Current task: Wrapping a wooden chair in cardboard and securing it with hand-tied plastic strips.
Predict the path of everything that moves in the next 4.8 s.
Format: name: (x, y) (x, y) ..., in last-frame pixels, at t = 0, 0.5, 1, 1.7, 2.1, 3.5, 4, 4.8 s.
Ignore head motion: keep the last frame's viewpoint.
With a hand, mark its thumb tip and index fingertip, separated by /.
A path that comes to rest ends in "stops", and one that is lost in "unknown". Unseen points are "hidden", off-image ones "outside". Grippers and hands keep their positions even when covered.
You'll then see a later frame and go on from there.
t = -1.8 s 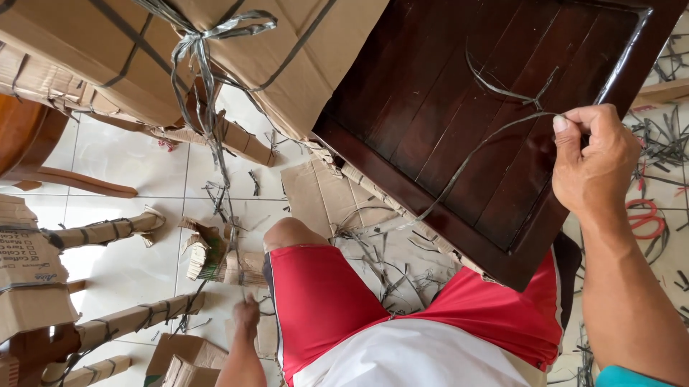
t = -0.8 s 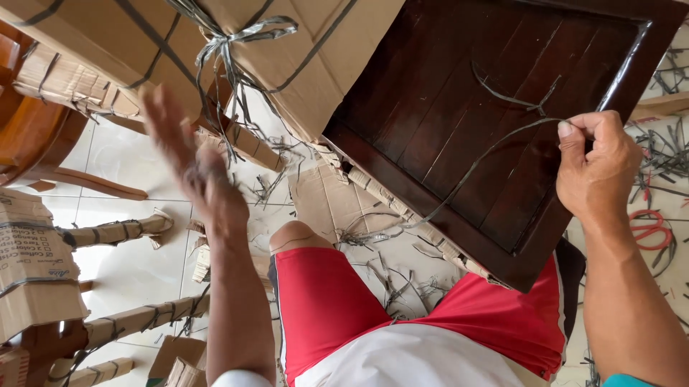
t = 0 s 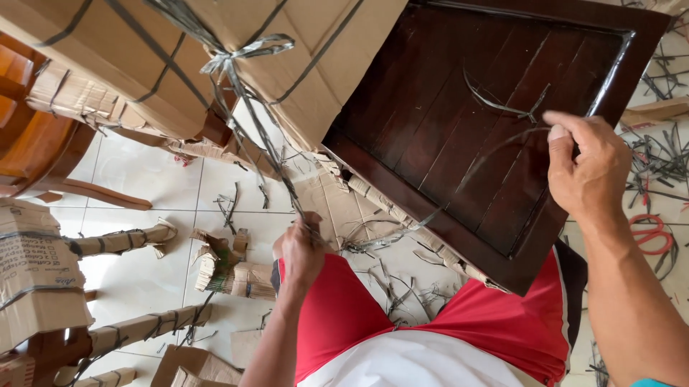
long loose grey plastic strip: (475, 169) (458, 224) stops
knotted grey plastic strips with long ends: (256, 124) (275, 121) (263, 102) (309, 58) (313, 62) (318, 75) (311, 90) (304, 125)
left hand: (313, 234)/(317, 219) (357, 234)/(357, 233) (312, 249)/(316, 206) (347, 114)/(322, 78) (352, 182)/(363, 168) (353, 85)/(356, 79) (344, 111)/(356, 119) (312, 207)/(322, 211)
right hand: (555, 131)/(555, 116) (267, 186)/(299, 126) (296, 117)/(297, 138) (348, 51)/(356, 46) (352, 44)/(355, 46) (367, 72)/(368, 67) (384, 39)/(385, 21) (607, 121)/(600, 112)

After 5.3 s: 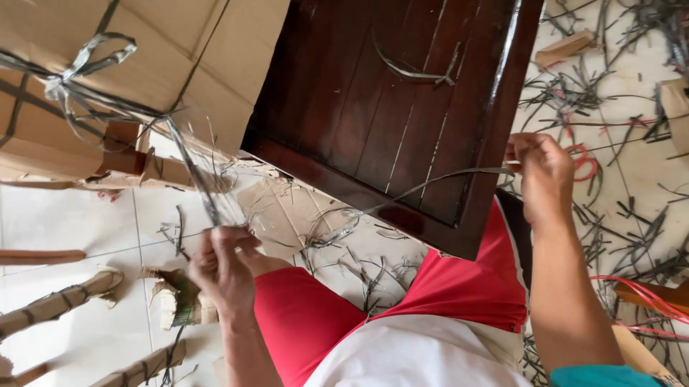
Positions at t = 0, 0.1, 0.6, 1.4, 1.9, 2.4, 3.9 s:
knotted grey plastic strips with long ends: (181, 145) (184, 144) (156, 153) (147, 172) (160, 166) (199, 166) (199, 166)
left hand: (222, 229)/(238, 239) (228, 232)/(245, 240) (215, 258)/(233, 264) (203, 257)/(224, 260) (206, 252)/(227, 258) (200, 281)/(214, 288) (467, 184)/(445, 156)
right hand: (524, 148)/(515, 139) (518, 156)/(509, 142) (314, 241)/(288, 228) (291, 272)/(279, 261) (371, 275)/(370, 275) (386, 271)/(377, 257) (570, 188)/(564, 183)

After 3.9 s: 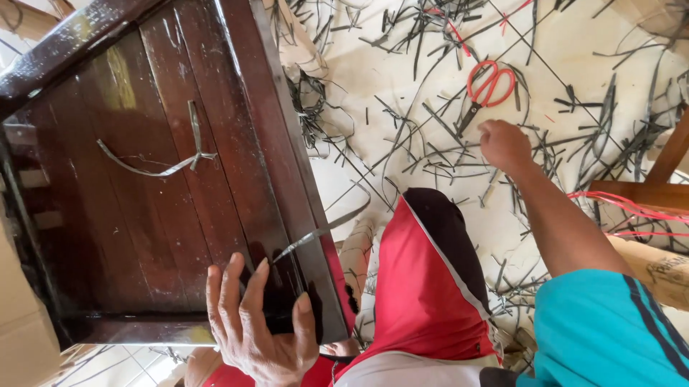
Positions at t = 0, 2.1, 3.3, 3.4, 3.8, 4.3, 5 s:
knotted grey plastic strips with long ends: outside outside outside outside outside (50, 342) (37, 333)
pink utility knife: hidden hidden (301, 330) (299, 334) (297, 331) outside outside
left hand: (305, 295)/(265, 267) outside (113, 384)/outside outside outside (172, 380)/(176, 377) outside/(79, 377)

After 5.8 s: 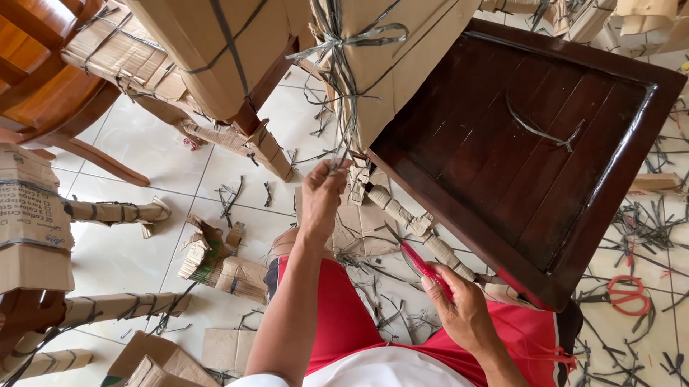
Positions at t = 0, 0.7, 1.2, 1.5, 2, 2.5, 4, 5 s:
knotted grey plastic strips with long ends: (349, 113) (349, 122) (353, 121) (352, 121) (354, 129) stops
pink utility knife: (418, 261) (419, 264) (414, 255) (375, 221) (393, 212) (409, 261) (359, 185) (597, 234)
left hand: (347, 169)/(351, 161) (350, 197)/(354, 202) (336, 206)/(341, 211) (336, 205)/(341, 212) (320, 204)/(322, 209) (303, 181)/(311, 186) (287, 149)/(295, 151) (477, 207)/(444, 204)
right hand: (425, 281)/(420, 274) (426, 282)/(419, 274) (419, 272)/(413, 263) (384, 236)/(384, 223) (400, 229)/(401, 224) (413, 271)/(412, 268) (365, 198)/(364, 198) (575, 255)/(604, 246)

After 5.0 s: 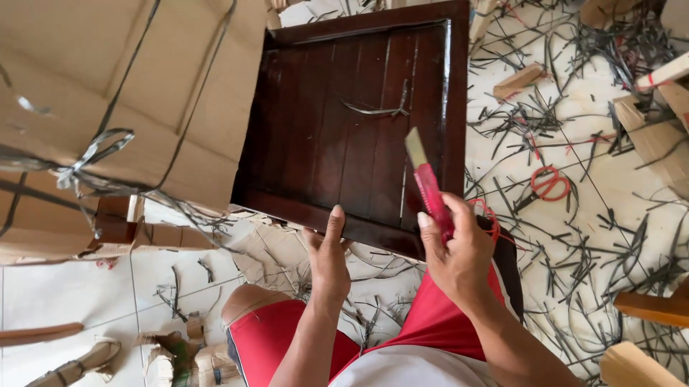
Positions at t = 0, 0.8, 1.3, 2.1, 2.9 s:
pink utility knife: (428, 188) (411, 200) (417, 201) (499, 185) (502, 192)
left hand: (340, 208)/(326, 214) (319, 217)/(331, 209) stops
right hand: (421, 216)/(438, 196) (411, 227)/(431, 202) (418, 230)/(436, 205) (505, 204)/(478, 202) (500, 212)/(486, 193)

